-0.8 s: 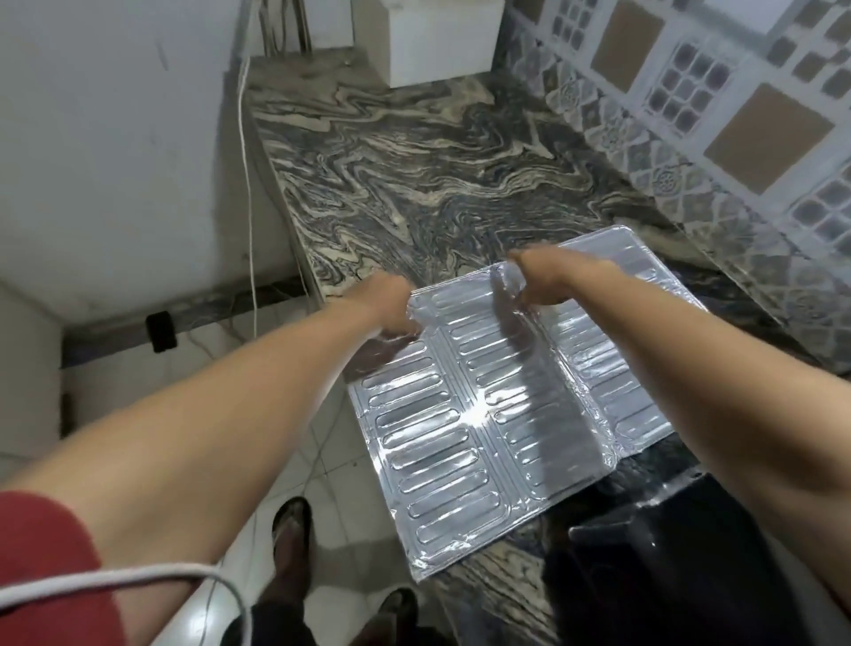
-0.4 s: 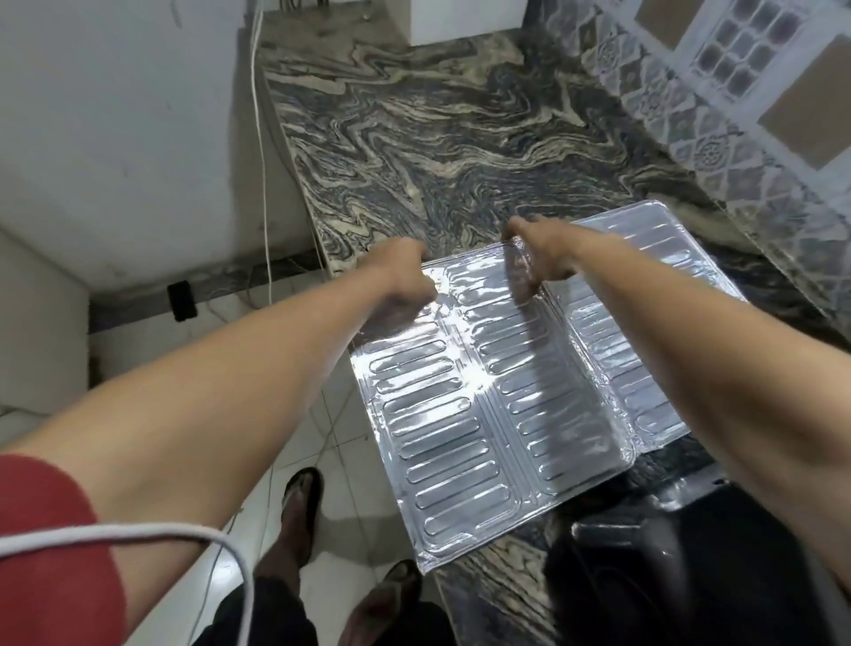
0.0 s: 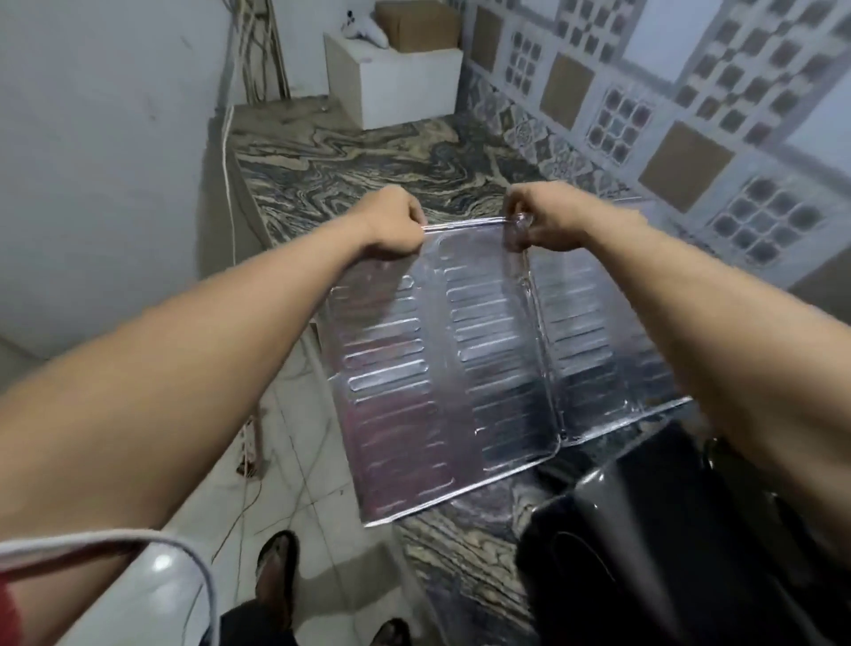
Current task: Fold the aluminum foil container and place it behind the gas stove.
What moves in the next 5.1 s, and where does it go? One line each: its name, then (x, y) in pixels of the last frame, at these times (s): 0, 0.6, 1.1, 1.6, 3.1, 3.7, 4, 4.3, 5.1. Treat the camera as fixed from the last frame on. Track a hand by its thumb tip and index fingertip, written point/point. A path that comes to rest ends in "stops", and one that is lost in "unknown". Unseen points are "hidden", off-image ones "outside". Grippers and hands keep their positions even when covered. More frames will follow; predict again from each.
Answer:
silver aluminum foil splash guard: (512, 346) (591, 218) (629, 200) (636, 192) (727, 157) (817, 225) outside outside outside
left hand: (415, 239)/(429, 234) (514, 82)/(527, 81) (569, 49)/(585, 50) (639, 62)/(540, 57) (599, 95)/(674, 55) (679, 125)/(772, 84) (798, 140)/outside (819, 186)/outside outside
right hand: (511, 252)/(507, 222) (656, 136)/(639, 127) (723, 125)/(677, 89) (726, 137)/(680, 97) (818, 114)/(794, 47) outside outside outside outside

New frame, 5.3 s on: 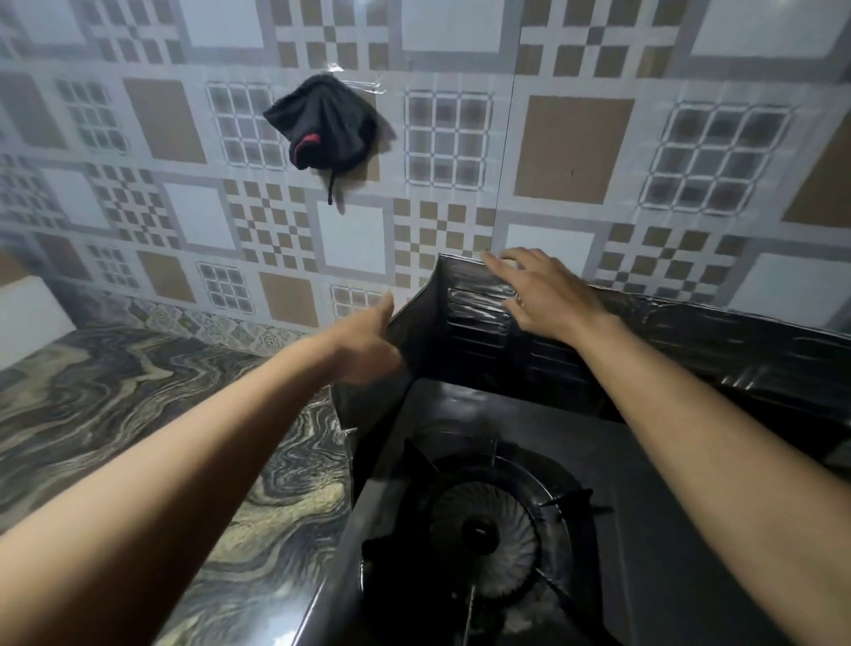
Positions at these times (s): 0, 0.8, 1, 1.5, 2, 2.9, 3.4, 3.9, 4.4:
silver aluminum foil splash guard: (545, 346) (520, 332) (529, 332) (540, 328) (531, 328) (524, 336) (532, 334) stops
left hand: (385, 359)/(391, 297) (353, 348)/(356, 348) (361, 344)/(363, 349) (393, 322)/(392, 255) (399, 321)/(407, 258) (417, 309)/(409, 248) (564, 333)/(518, 265) (603, 324)/(520, 264) (598, 307)/(518, 263)
right hand: (507, 298)/(485, 247) (391, 321)/(394, 259) (404, 316)/(398, 248) (485, 305)/(449, 273) (467, 311)/(453, 267) (527, 310)/(509, 275) (642, 352)/(663, 291) (655, 357)/(658, 293) (650, 355)/(657, 293)

